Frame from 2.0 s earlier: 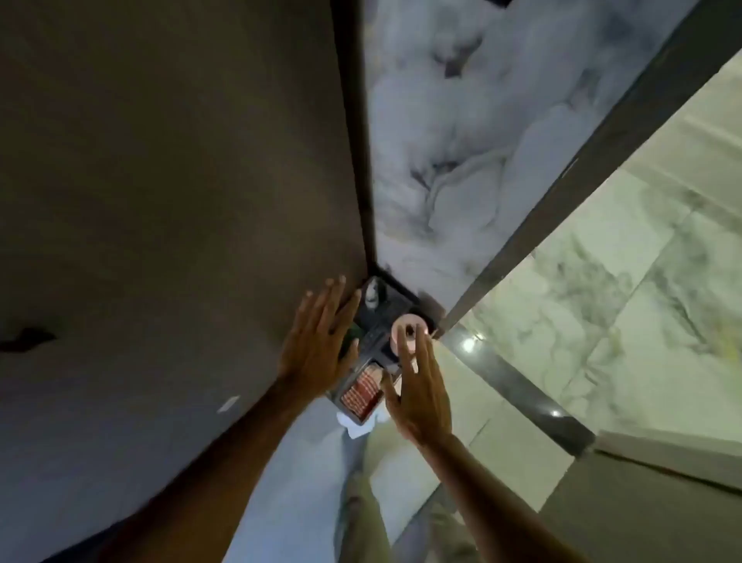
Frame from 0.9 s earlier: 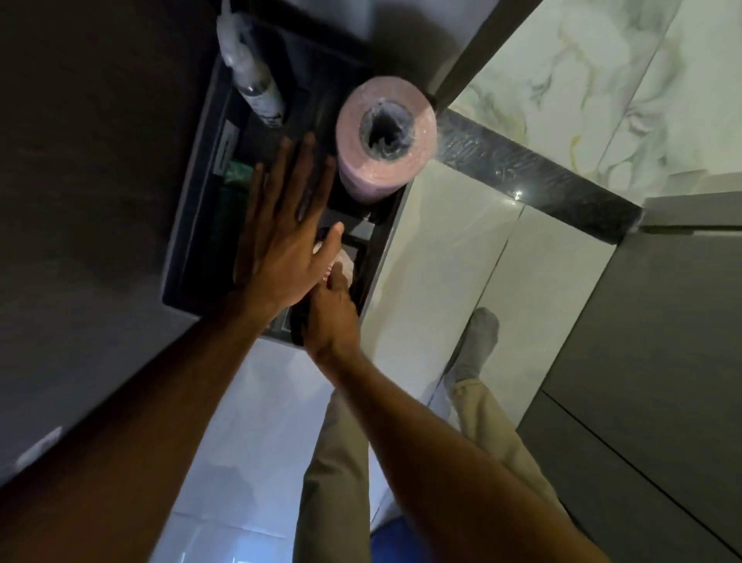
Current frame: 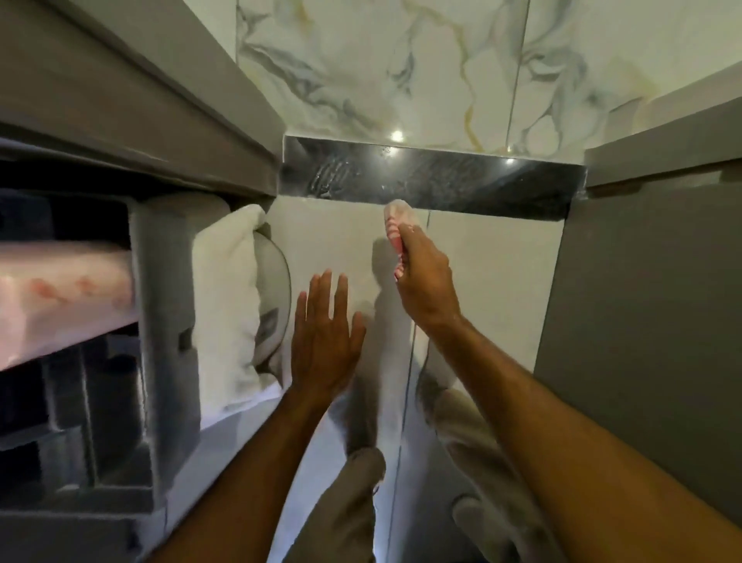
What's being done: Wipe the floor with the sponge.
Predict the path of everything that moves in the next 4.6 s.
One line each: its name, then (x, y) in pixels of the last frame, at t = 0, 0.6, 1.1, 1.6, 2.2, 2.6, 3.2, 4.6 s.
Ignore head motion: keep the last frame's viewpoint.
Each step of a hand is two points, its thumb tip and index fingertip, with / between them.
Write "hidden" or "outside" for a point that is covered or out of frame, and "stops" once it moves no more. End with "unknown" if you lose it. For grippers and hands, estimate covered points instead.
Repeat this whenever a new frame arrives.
red-and-white striped sponge cloth: (398, 234) (370, 189) (352, 180) (332, 187) (329, 164) (362, 181) (416, 180) (552, 191)
left hand: (363, 311)/(341, 274) (343, 263)/(331, 235) (330, 264)/(312, 236) (327, 259)/(304, 236) (330, 255)/(302, 235) (342, 260)/(317, 238) (377, 251)/(361, 221) (423, 253)/(418, 221)
right hand: (396, 237)/(400, 218) (366, 194)/(375, 167) (349, 192)/(354, 156) (334, 202)/(328, 167) (321, 169)/(325, 133) (356, 187)/(363, 152) (404, 180)/(427, 154) (534, 182)/(569, 166)

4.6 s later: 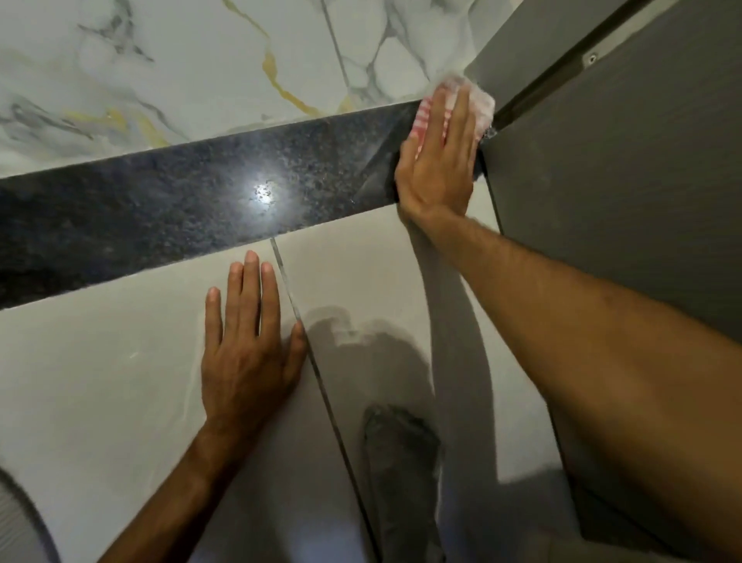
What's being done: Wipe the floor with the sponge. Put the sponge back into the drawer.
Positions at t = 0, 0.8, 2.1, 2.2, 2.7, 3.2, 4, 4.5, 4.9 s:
red-and-white striped sponge cloth: (452, 122) (342, 204) (35, 207) outside outside (11, 264) (61, 260) (161, 371) hidden
left hand: (293, 316)/(258, 264) (288, 320)/(251, 266) (126, 400)/(63, 372) (125, 393)/(55, 366) (123, 396)/(50, 368) (118, 397)/(27, 380) (103, 397)/(36, 373) (87, 445)/(3, 397) unknown
right hand: (417, 127)/(457, 85) (328, 235)/(335, 172) (35, 255)/outside outside outside (53, 315)/outside (96, 311)/(54, 251) (158, 423)/(163, 357) unknown

